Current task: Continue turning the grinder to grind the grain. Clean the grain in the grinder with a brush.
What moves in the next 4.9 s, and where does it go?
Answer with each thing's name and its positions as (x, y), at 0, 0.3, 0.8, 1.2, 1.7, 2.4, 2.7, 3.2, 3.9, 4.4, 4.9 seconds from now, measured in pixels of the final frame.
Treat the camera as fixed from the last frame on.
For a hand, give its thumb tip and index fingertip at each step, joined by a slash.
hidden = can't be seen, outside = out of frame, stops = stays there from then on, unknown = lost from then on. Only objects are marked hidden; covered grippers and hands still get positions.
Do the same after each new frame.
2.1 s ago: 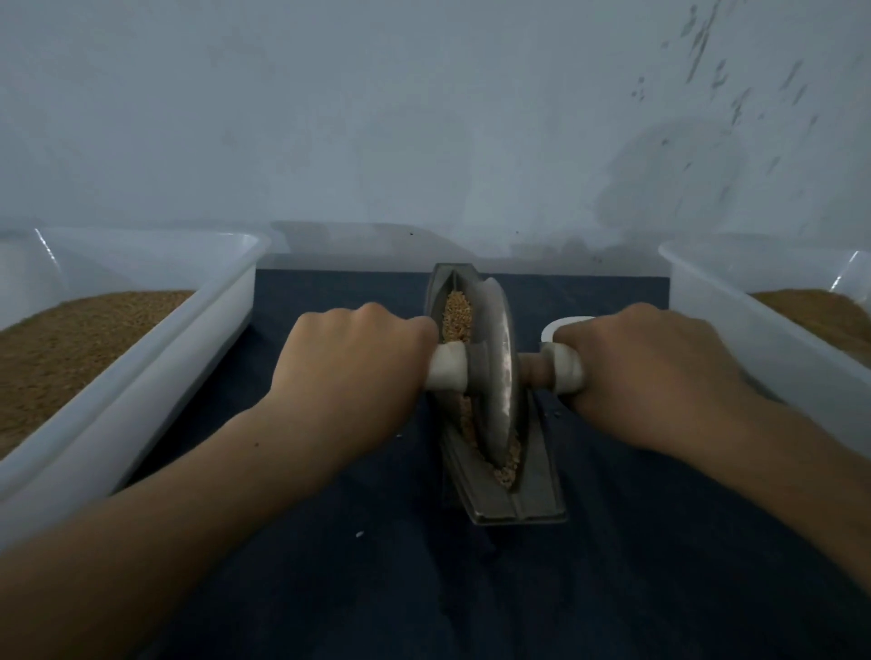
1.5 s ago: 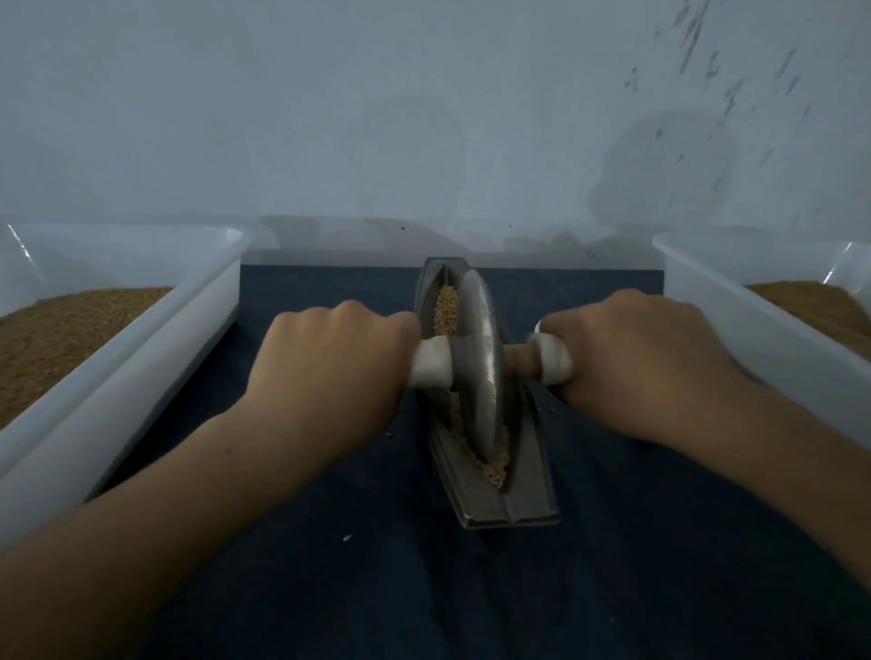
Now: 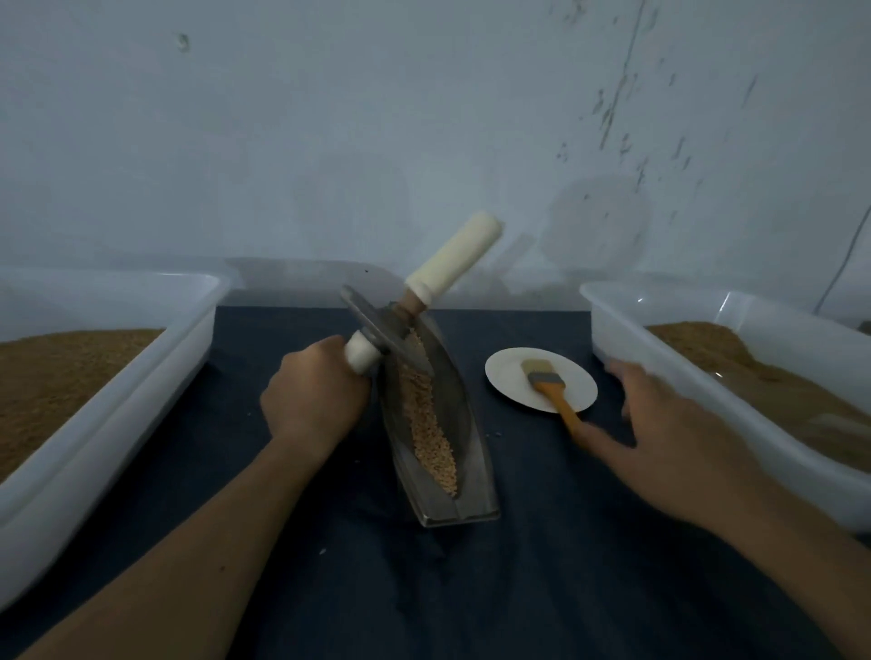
metal grinding wheel with white handles: (386, 328) (324, 308) (329, 304) (317, 298) (327, 301) (316, 296) (316, 295) (322, 298) (322, 301) (324, 302) (333, 304)
brush with orange handle: (554, 392) (545, 384) (398, 299) (378, 348) (372, 332) (370, 338) (367, 314) (368, 359) (402, 458) (378, 465) (362, 426)
left hand: (363, 359)/(350, 367) (316, 356)/(311, 365) (321, 359)/(313, 364) (316, 356)/(310, 360) (323, 356)/(314, 360) (317, 357)/(311, 359) (317, 354)/(311, 356) (322, 357)/(315, 359) (324, 361)/(314, 366) stops
right hand: (568, 426)/(601, 362) (567, 424)/(559, 395) (430, 277)/(435, 281) (415, 326)/(427, 337) (411, 301)/(417, 311) (420, 297)/(428, 312) (426, 262)/(429, 282) (424, 300)/(433, 316) (425, 364)/(441, 383) (421, 362)/(435, 379) (440, 328)/(451, 346)

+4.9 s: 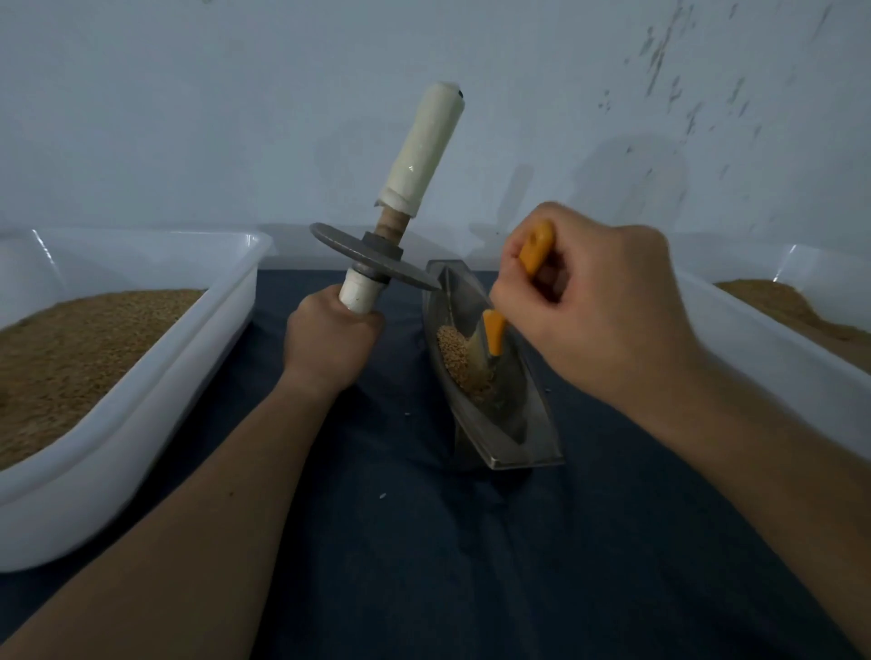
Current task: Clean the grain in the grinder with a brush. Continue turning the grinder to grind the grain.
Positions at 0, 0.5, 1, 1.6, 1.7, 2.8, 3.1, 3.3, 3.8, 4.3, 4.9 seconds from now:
metal grinding wheel with white handles: (377, 257) (389, 262) (411, 280) (415, 283) (418, 284) (477, 312) (480, 333) (472, 325) (495, 343) (472, 322) (479, 323)
brush with orange handle: (499, 316) (559, 289) (672, 308) (629, 345) (664, 341) stops
left hand: (373, 317)/(363, 319) (380, 319)/(372, 320) (394, 329)/(385, 326) (394, 332)/(386, 328) (396, 333)/(389, 331) (411, 307)/(414, 296) (406, 339)/(407, 329) (401, 324)/(406, 318) (395, 352)/(410, 328) (404, 333)/(408, 325) (408, 330)/(414, 317)
right hand: (505, 267)/(517, 285) (600, 253)/(592, 268) (654, 342)/(639, 302) (628, 413)/(600, 355) (629, 374)/(621, 300) (526, 344)/(535, 326) (547, 345)/(562, 337) (534, 330)/(543, 323) (556, 360)/(576, 351) (534, 334)/(548, 333) (540, 340)/(550, 338)

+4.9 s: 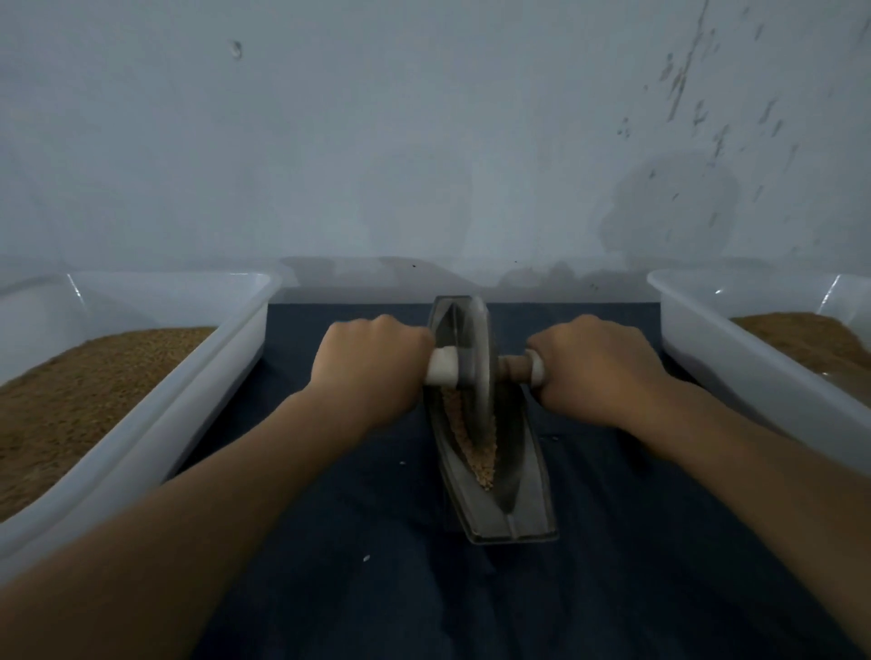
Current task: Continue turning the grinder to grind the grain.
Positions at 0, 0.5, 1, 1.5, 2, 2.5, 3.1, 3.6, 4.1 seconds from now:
metal grinding wheel with white handles: (480, 366) (474, 341) (485, 387) (470, 357) (476, 367) (471, 355) (483, 385) (484, 387) (475, 359)
left hand: (408, 373)/(411, 360) (414, 331)/(415, 323) (405, 404)/(414, 380) (414, 374)/(405, 361) (418, 381)/(410, 363) (411, 364)/(402, 356) (407, 385)/(395, 376) (397, 397)/(393, 384) (399, 362)/(396, 360)
right hand: (545, 383)/(556, 383) (525, 354)/(532, 356) (552, 394)/(573, 390) (528, 364)/(535, 342) (527, 381)/(541, 373) (525, 365)/(546, 365) (543, 389)/(559, 387) (552, 402)/(560, 384) (528, 365)/(537, 358)

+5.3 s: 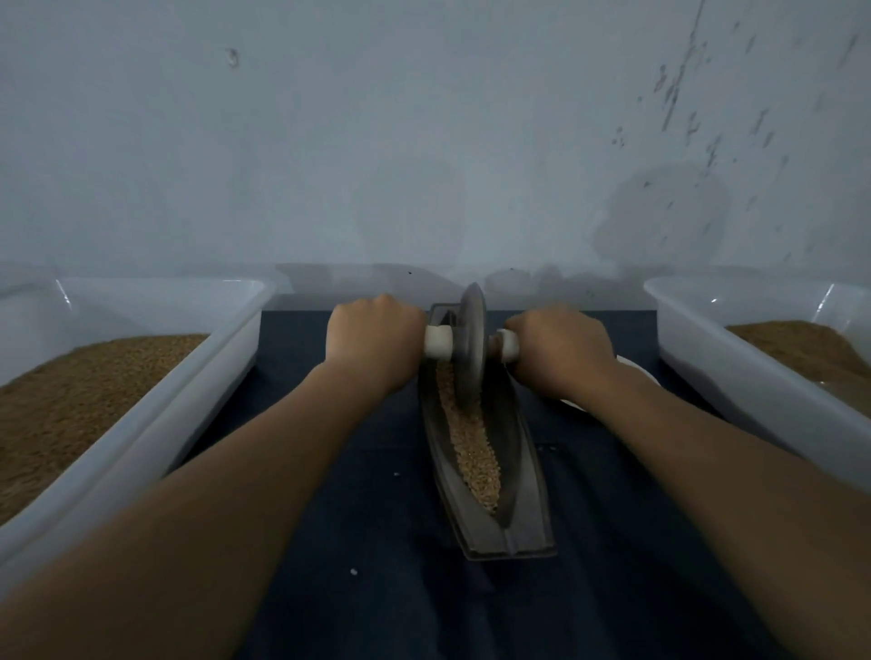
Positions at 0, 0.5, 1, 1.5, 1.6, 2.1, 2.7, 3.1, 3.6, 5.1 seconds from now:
metal grinding wheel with white handles: (471, 344) (470, 359) (480, 398) (484, 401) (486, 399) (472, 363) (474, 358) (469, 376) (486, 407) (471, 350)
left hand: (401, 339)/(404, 332) (401, 355)/(401, 351) (391, 406)/(392, 394) (394, 406)/(396, 389) (394, 404)/(398, 391) (405, 368)/(406, 355) (403, 360)/(404, 353) (398, 372)/(398, 365) (393, 417)/(393, 400) (403, 345)/(403, 339)
right hand: (514, 353)/(515, 352) (520, 366)/(525, 364) (547, 409)/(561, 405) (549, 410)/(565, 406) (553, 408)/(565, 408) (530, 380)/(539, 376) (527, 374)/(529, 371) (531, 378)/(538, 372) (560, 419)/(571, 411) (523, 366)/(525, 363)

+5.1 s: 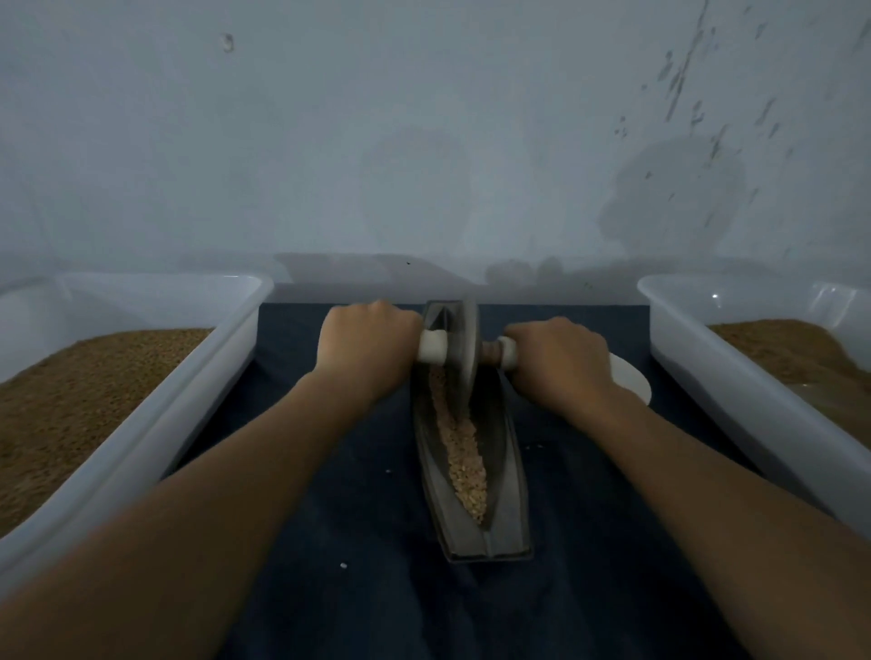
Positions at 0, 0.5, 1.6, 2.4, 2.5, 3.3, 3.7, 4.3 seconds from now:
metal grinding wheel with white handles: (464, 350) (466, 387) (477, 408) (474, 396) (464, 357) (456, 344) (471, 394) (479, 409)
left hand: (397, 343)/(397, 338) (379, 400)/(384, 385) (377, 422)/(382, 398) (389, 393)/(388, 382) (395, 353)/(396, 347) (395, 344)/(397, 339) (381, 408)/(382, 390) (374, 424)/(380, 398)
right hand: (514, 365)/(516, 362) (534, 396)/(545, 392) (546, 418)/(557, 410) (534, 400)/(542, 396) (515, 369)/(519, 366) (509, 351)/(509, 347) (540, 407)/(551, 402) (551, 422)/(559, 410)

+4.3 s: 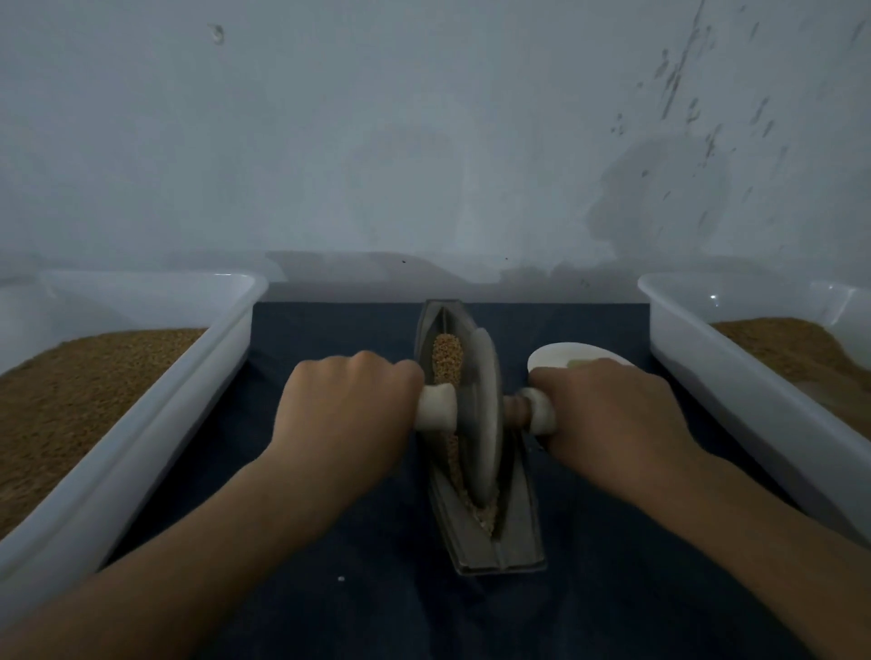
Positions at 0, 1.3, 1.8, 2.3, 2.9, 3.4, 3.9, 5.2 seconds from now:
metal grinding wheel with white handles: (483, 411) (483, 414) (469, 391) (454, 344) (460, 346) (466, 386) (476, 412) (470, 396)
left hand: (374, 426)/(382, 400) (375, 429)/(382, 403) (389, 402)/(389, 388) (392, 349)/(391, 345) (393, 347)/(393, 343) (387, 391)/(386, 382) (376, 431)/(382, 401) (382, 418)/(385, 397)
right hand: (556, 423)/(566, 411) (556, 427)/(562, 417) (537, 402)/(548, 397) (511, 348)/(513, 343) (517, 352)/(519, 346) (533, 394)/(538, 385) (552, 420)/(560, 409) (542, 409)/(553, 401)

